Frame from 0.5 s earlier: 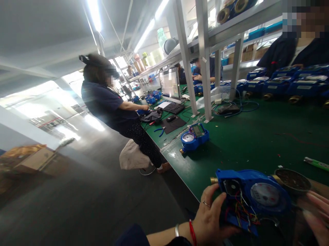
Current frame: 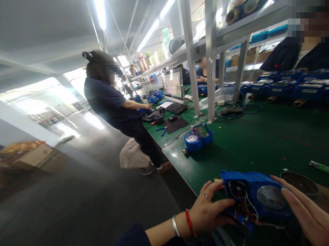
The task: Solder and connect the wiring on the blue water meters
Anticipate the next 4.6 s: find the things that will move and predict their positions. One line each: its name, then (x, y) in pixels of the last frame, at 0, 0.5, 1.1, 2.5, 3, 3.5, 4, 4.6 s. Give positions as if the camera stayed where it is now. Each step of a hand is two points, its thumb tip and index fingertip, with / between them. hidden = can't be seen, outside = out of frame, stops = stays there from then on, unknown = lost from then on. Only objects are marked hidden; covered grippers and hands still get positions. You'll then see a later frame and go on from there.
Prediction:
blue water meter with open wiring compartment: (257, 198) (251, 192) (243, 185) (240, 181) (239, 181) (244, 184) (239, 186) (239, 187)
left hand: (237, 231)/(233, 202) (207, 181)/(212, 173) (224, 185)/(224, 183) (226, 182)/(228, 187) (227, 184)/(226, 186) (225, 182)/(224, 185) (221, 178)/(221, 182) (221, 178)/(221, 182)

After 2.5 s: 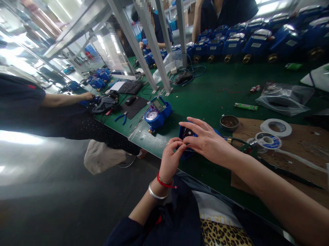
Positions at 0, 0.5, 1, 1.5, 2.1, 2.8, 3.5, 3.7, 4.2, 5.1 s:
left hand: (185, 145)/(188, 148) (186, 146)/(187, 148) (185, 145)/(185, 148) (181, 143)/(182, 146) (181, 143)/(182, 147) (183, 142)/(182, 145) (183, 144)/(181, 145) (183, 145)/(181, 146) (184, 146)/(183, 146) (164, 145)/(169, 141)
right hand: (188, 145)/(185, 144) (186, 143)/(186, 145) (206, 132)/(206, 124) (203, 142)/(210, 134) (211, 146)/(213, 134) (323, 166)/(314, 156) (321, 145)/(310, 139) outside/(325, 145) (328, 151)/(314, 145) unknown

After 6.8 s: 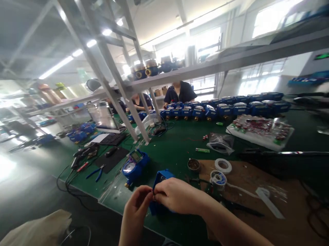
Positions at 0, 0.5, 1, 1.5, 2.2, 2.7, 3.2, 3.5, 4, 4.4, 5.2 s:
blue water meter with open wiring compartment: (162, 182) (174, 183) (167, 195) (170, 197) (170, 199) stops

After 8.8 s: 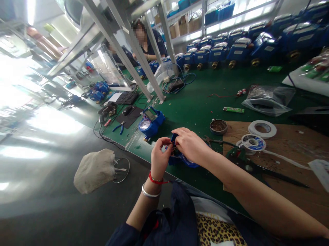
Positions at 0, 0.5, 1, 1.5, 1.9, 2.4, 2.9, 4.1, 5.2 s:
round tin of brown soldering flux: (218, 126) (218, 126) (218, 126) (218, 126) (218, 126) (218, 126) (218, 126) (218, 126) (163, 139)
left hand: (172, 145)/(171, 142) (174, 147)/(174, 140) (172, 143)/(172, 140) (173, 147)/(173, 150) (173, 147)/(173, 151) (169, 146)/(170, 149) (168, 152)/(170, 151) (168, 150)/(169, 152) (145, 144)/(156, 137)
right hand: (177, 144)/(175, 144) (177, 144)/(175, 143) (181, 139)/(177, 141) (175, 147)/(173, 145) (177, 144)/(176, 146) (174, 144)/(175, 145) (178, 140)/(175, 138) (217, 121)/(225, 106) (158, 153)/(150, 122)

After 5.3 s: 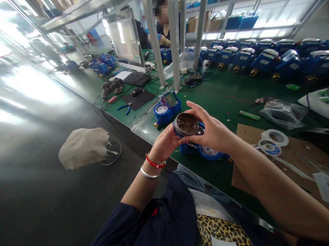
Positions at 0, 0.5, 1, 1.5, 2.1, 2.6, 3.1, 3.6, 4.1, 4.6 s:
round tin of brown soldering flux: (186, 125) (175, 128) (184, 131) (194, 132) (194, 128) (181, 116) (197, 113) stops
left hand: (174, 125)/(183, 122) (167, 128)/(172, 124) (179, 131)/(180, 124) (192, 134)/(189, 122) (191, 132)/(187, 120) (178, 117)/(180, 116) (201, 118)/(196, 110) (186, 130)/(185, 131) (192, 140)/(193, 141) (189, 135)/(190, 137)
right hand: (185, 137)/(186, 103) (199, 132)/(199, 134) (196, 134)/(196, 135) (198, 133)/(197, 134) (198, 133)/(197, 133) (204, 131)/(200, 124) (213, 137)/(212, 126) stops

